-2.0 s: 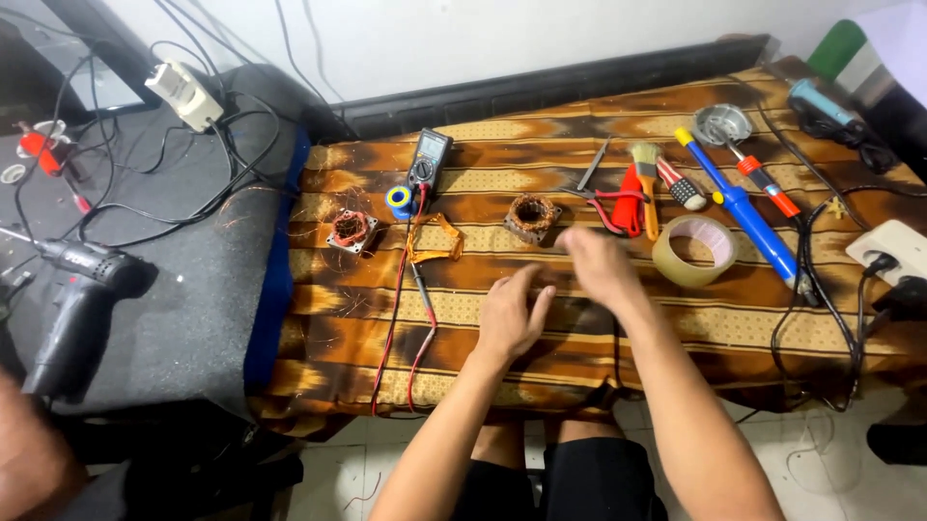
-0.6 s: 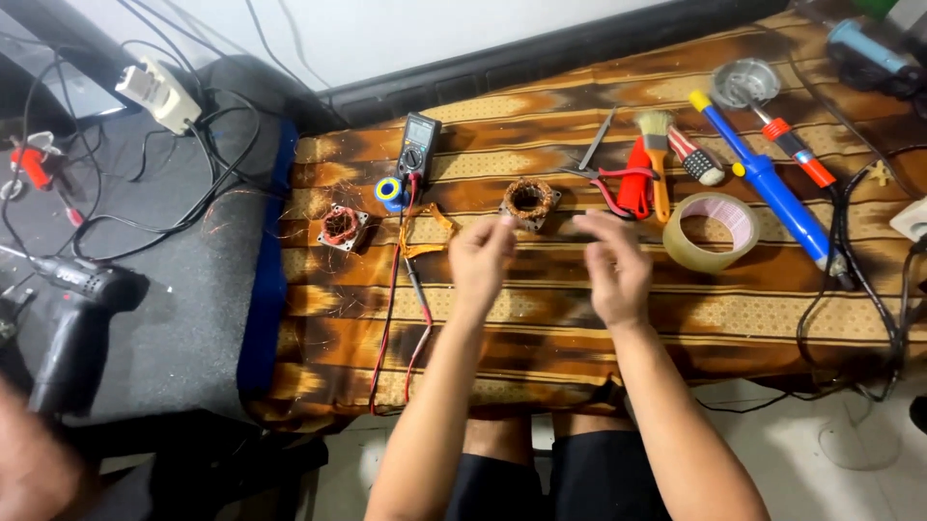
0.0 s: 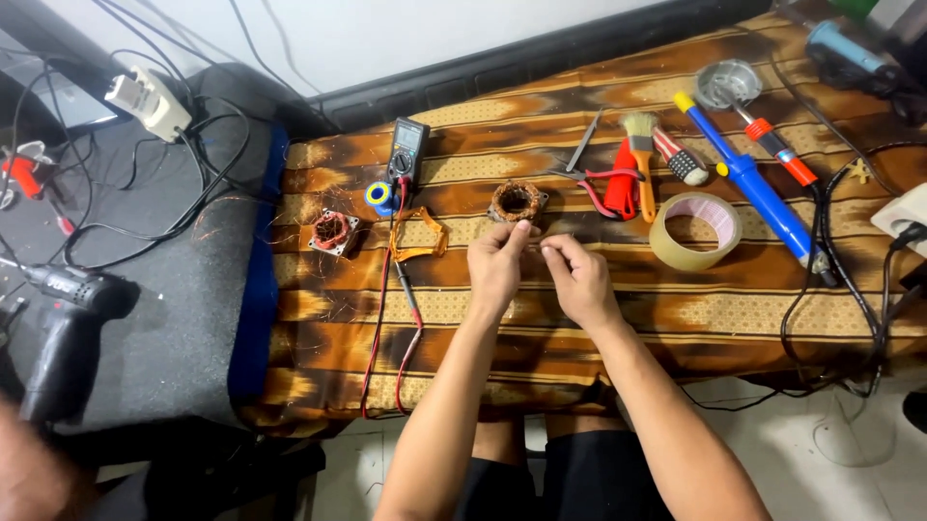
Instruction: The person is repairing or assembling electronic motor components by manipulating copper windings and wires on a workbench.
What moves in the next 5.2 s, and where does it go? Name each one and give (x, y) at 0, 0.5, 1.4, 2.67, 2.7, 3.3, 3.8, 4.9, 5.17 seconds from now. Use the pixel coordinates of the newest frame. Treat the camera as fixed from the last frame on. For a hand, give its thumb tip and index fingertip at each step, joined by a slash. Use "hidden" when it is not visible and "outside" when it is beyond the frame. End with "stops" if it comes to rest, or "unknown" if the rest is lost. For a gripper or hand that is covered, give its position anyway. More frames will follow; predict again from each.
thin copper wire strand: (536, 239) (517, 234) (530, 225) (537, 228) stops
left hand: (530, 221)/(537, 231) (470, 200)/(480, 204) (500, 188)/(496, 185) (510, 201)/(507, 203) (510, 201)/(506, 202) (510, 204)/(508, 206) (518, 204)/(513, 209) stops
right hand: (544, 245)/(535, 245) (570, 249)/(569, 259) (558, 246)/(557, 253) stops

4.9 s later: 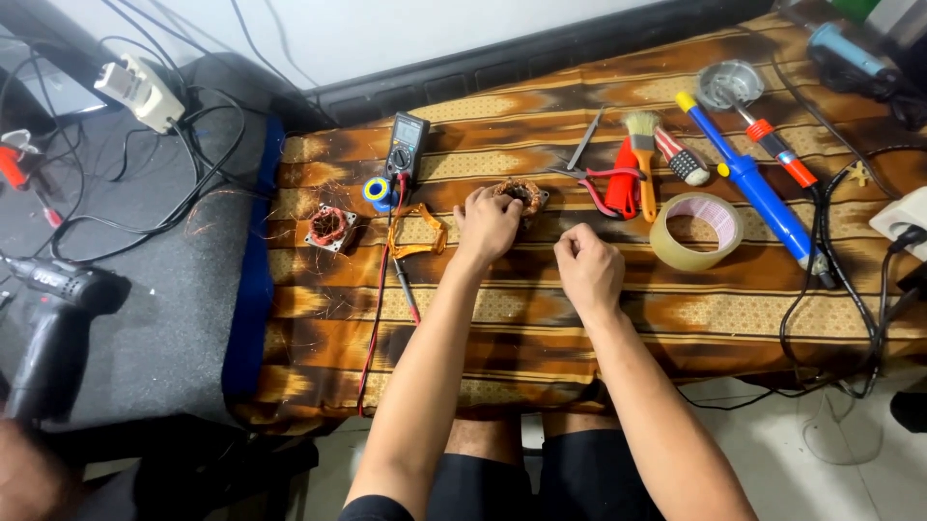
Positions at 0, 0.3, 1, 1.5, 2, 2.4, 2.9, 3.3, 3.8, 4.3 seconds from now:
thin copper wire strand: (540, 227) (538, 228) (537, 221) (532, 218) (546, 223) (536, 218) (536, 219) (540, 209) (527, 223) (538, 254)
left hand: (520, 202)/(518, 206) (520, 201)/(518, 205) (520, 206)/(518, 214) (505, 190)/(505, 182) (538, 228)/(537, 217) (517, 196)/(515, 202) (519, 207)/(524, 206) (510, 186)/(511, 186) (545, 220)/(552, 225) (519, 255)/(521, 264)
right hand: (569, 242)/(566, 246) (562, 246)/(559, 249) (554, 239)/(552, 242) (548, 236)/(550, 237) (556, 232)/(556, 232) (551, 234)/(549, 235) (543, 226)/(545, 233) (565, 219)/(568, 219) (539, 233)/(530, 206) (557, 271)/(548, 249)

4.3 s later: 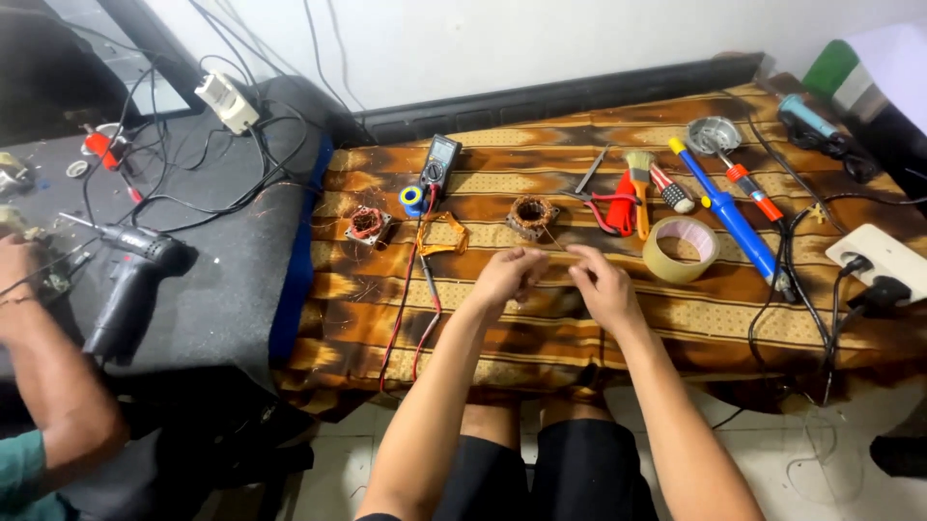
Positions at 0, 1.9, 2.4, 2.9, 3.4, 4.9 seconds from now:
left hand: (542, 253)/(543, 262) (466, 426)/(476, 432) (321, 500)/(329, 492) (39, 516)/(53, 482) (376, 444)/(354, 432) unknown
right hand: (573, 269)/(566, 249) (566, 232)/(560, 232) (569, 233)/(572, 229) (563, 239)/(563, 237) (565, 239)/(565, 237) unknown

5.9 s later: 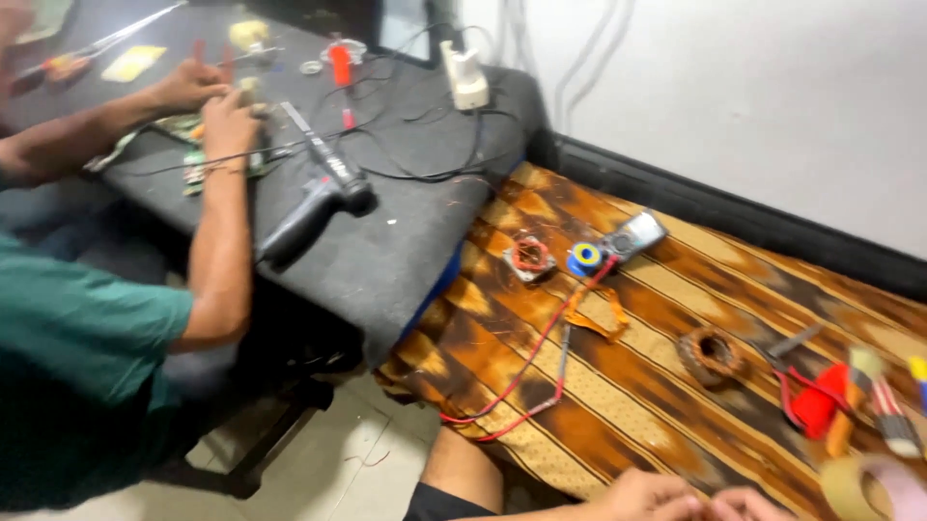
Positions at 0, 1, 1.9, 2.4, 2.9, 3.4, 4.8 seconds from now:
thin copper wire strand: (707, 499) (772, 471) (763, 384) (747, 376) stops
left hand: (699, 501)/(691, 517) (774, 468)/(773, 465) (736, 352)/(734, 342) (729, 347)/(722, 339) (728, 348)/(720, 341) (730, 352)/(735, 353) (726, 353)/(728, 354)
right hand: (732, 505)/(728, 501) (767, 480)/(756, 487) (772, 407)/(774, 405) (766, 401)/(764, 398) (768, 397)/(768, 394) (771, 390)/(771, 388) (762, 387)/(758, 385)

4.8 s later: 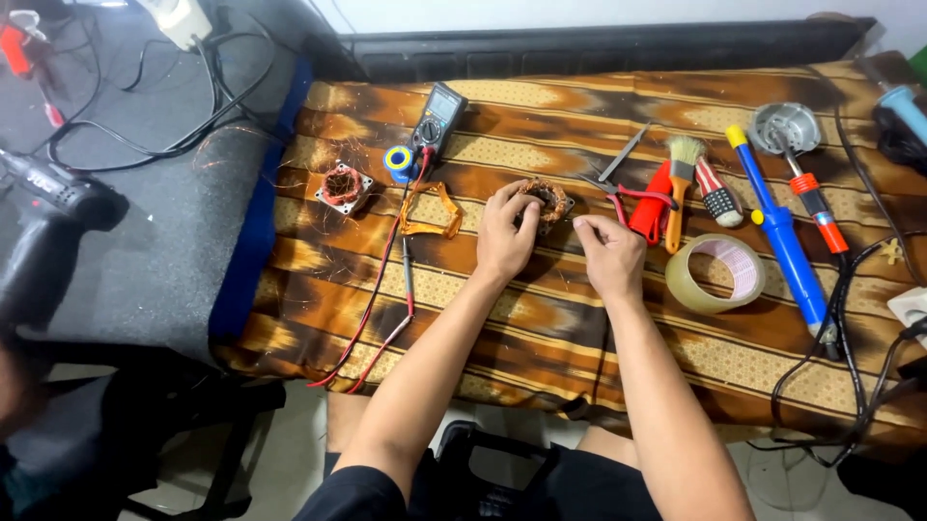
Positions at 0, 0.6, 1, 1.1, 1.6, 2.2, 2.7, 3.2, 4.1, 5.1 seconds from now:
thin copper wire strand: (561, 219) (567, 222) (569, 218) (568, 217) (562, 217) (556, 217) (562, 214) (567, 209) (572, 239) hidden
left hand: (536, 204)/(541, 204) (559, 228)/(566, 217) (542, 213)/(544, 212) (533, 207)/(537, 204) (527, 200)/(533, 196) (534, 202)/(537, 197) (550, 199)/(543, 200) (557, 199)/(555, 210) (547, 206)/(559, 194) (549, 216)/(566, 197)
right hand: (578, 223)/(574, 223) (575, 227)/(569, 226) (588, 222)/(582, 222) (589, 224)/(584, 224) (582, 226)/(578, 224) (570, 224)/(567, 230) (572, 229)/(572, 234) (599, 228)/(576, 197) (592, 263)/(581, 263) (634, 291)/(641, 267)

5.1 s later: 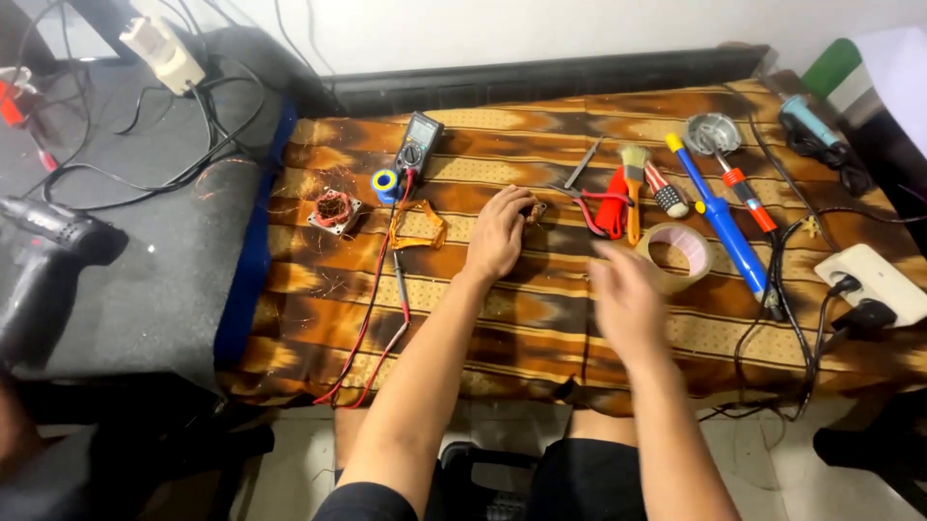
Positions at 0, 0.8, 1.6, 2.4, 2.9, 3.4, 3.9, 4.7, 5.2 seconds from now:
thin copper wire strand: hidden (539, 231) (531, 259) (536, 243) (533, 251) (528, 273) (535, 281) (506, 198) (537, 191)
left hand: (521, 216)/(534, 198) (523, 248)/(522, 212) (368, 452)/(333, 418) outside (526, 423)/(534, 399) (514, 346)/(505, 321) (520, 402)/(508, 399) (488, 275)/(478, 273) (529, 196)/(534, 207)
right hand: (601, 267)/(604, 247) (556, 240)/(548, 230) (539, 266)/(531, 259) (546, 261)/(538, 242) (540, 268)/(531, 249) (543, 253)/(538, 249) (542, 221)/(548, 223) (521, 175)/(511, 171) (544, 189)/(540, 184)

